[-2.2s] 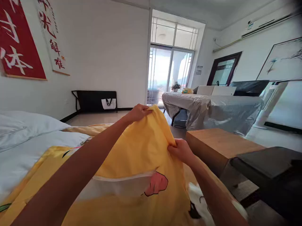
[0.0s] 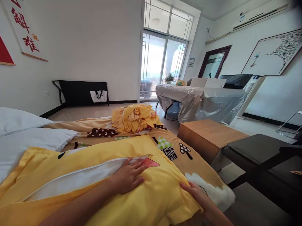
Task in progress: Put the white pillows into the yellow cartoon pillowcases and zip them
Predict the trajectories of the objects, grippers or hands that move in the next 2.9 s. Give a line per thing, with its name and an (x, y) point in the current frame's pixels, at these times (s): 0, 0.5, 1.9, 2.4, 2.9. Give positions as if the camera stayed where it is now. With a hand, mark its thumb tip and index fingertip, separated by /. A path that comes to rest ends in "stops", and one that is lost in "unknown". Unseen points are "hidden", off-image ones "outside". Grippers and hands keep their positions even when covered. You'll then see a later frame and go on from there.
yellow cartoon pillowcase: (106, 183) (101, 185) (97, 183) (98, 191) (99, 198)
white pillow: (90, 176) (85, 178) (95, 175) (98, 181) (99, 186)
left hand: (146, 181)/(150, 167) (136, 178)/(137, 172) (152, 198)/(159, 196) unknown
right hand: (179, 186)/(177, 190) (186, 194)/(191, 199) (166, 214)/(165, 211) unknown

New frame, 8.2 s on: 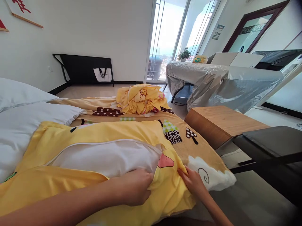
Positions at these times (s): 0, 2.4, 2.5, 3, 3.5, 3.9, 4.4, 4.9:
yellow cartoon pillowcase: (106, 176) (108, 183) (108, 183) (103, 182) (106, 176) (102, 177) (107, 173) (105, 173)
white pillow: (106, 158) (111, 151) (109, 154) (103, 154) (101, 149) (103, 153) (109, 154) (105, 153)
left hand: (147, 195)/(151, 194) (62, 172)/(43, 185) (51, 183)/(40, 193) (39, 175)/(40, 176) (41, 165)/(44, 164) (63, 171)/(71, 164) (87, 167)/(85, 170) (90, 155)/(96, 151)
right hand: (178, 168)/(180, 175) (179, 170)/(183, 176) (182, 166)/(184, 169) (153, 161)/(158, 159) (156, 145)/(156, 144) (141, 156)/(134, 148) (135, 155)/(138, 162) (105, 173)/(113, 166)

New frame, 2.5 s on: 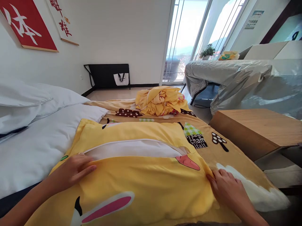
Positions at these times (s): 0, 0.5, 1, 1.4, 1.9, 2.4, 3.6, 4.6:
yellow cartoon pillowcase: (134, 175) (133, 172) (136, 167) (133, 167) (135, 166) (133, 165) (136, 163) (137, 168)
white pillow: (134, 149) (132, 148) (131, 143) (133, 146) (136, 148) (132, 147) (138, 148) hidden
left hand: (95, 165)/(87, 171) (88, 157)/(87, 159) (90, 150)/(90, 150) (105, 156)/(109, 152) (120, 157)/(117, 160) (120, 148)/(123, 146) (109, 159)/(119, 152) (78, 142)/(77, 141)
right hand: (209, 173)/(212, 177) (178, 161)/(183, 161) (182, 145)/(180, 145) (167, 154)/(159, 146) (159, 153)/(162, 160) (135, 164)/(139, 160) (174, 150)/(169, 137) (194, 136)/(188, 127)

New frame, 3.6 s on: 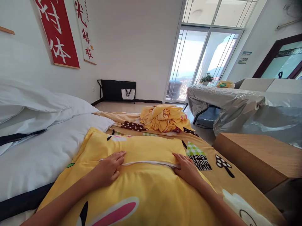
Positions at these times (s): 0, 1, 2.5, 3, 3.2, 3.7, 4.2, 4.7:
yellow cartoon pillowcase: (139, 178) (141, 182) (154, 178) (154, 179) (152, 180) (148, 179) (145, 175) (142, 174)
white pillow: (142, 163) hidden (153, 159) (153, 160) (152, 158) (150, 158) (155, 158) (150, 158)
left hand: (115, 170)/(125, 164) (91, 149)/(92, 147) (149, 167)/(147, 170) (131, 162)/(127, 170) (123, 165)/(123, 170) (103, 165)/(110, 159) (101, 166)/(104, 169) (98, 168)/(103, 167)
right hand: (178, 168)/(172, 154) (197, 155)/(191, 146) (166, 169)/(168, 173) (181, 169)/(185, 179) (182, 166)/(187, 174) (139, 170)/(138, 167) (127, 170)/(125, 165) (113, 162)/(115, 168)

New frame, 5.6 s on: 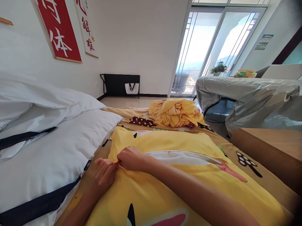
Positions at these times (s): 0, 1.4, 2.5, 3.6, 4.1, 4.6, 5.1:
yellow cartoon pillowcase: (165, 177) (164, 177) (162, 175) (161, 174) (169, 177) (171, 180) (172, 181)
left hand: (114, 163)/(118, 165) (119, 161)/(121, 164) (119, 161)/(121, 165) (114, 158)/(116, 161) (125, 155)/(128, 148) (135, 157)/(139, 159) (134, 157)/(138, 158)
right hand: (121, 162)/(122, 163) (125, 159)/(124, 161) (127, 160)/(125, 161) (132, 154)/(132, 157) (145, 147)/(146, 151) (149, 156)/(145, 157) (156, 178)/(162, 176)

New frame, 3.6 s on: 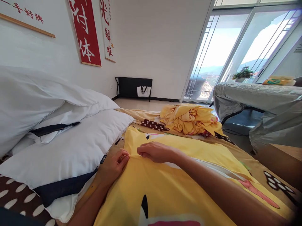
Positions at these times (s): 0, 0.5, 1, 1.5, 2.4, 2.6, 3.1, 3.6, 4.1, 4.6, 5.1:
yellow cartoon pillowcase: (175, 178) (184, 182) (185, 186) (187, 187) (186, 186) (187, 186) (183, 183) (185, 185) (185, 184) (184, 185) (188, 185)
left hand: (129, 156)/(130, 158) (139, 153)/(142, 147) (149, 157)/(153, 160) (149, 157)/(153, 159) (146, 159)/(150, 164) (146, 159)/(149, 165) (146, 161)/(149, 166) (146, 162)/(149, 166) (146, 161)/(150, 165) (148, 164)/(150, 168) (147, 163)/(149, 168)
right hand: (146, 154)/(146, 157) (160, 149)/(161, 153) (163, 158)/(159, 158) (170, 181)/(175, 181) (207, 182)/(217, 190) (213, 175)/(225, 180) (204, 169)/(206, 173) (154, 155)/(158, 163) (159, 160)/(156, 162) (182, 164)/(179, 165) (222, 168)/(221, 174)

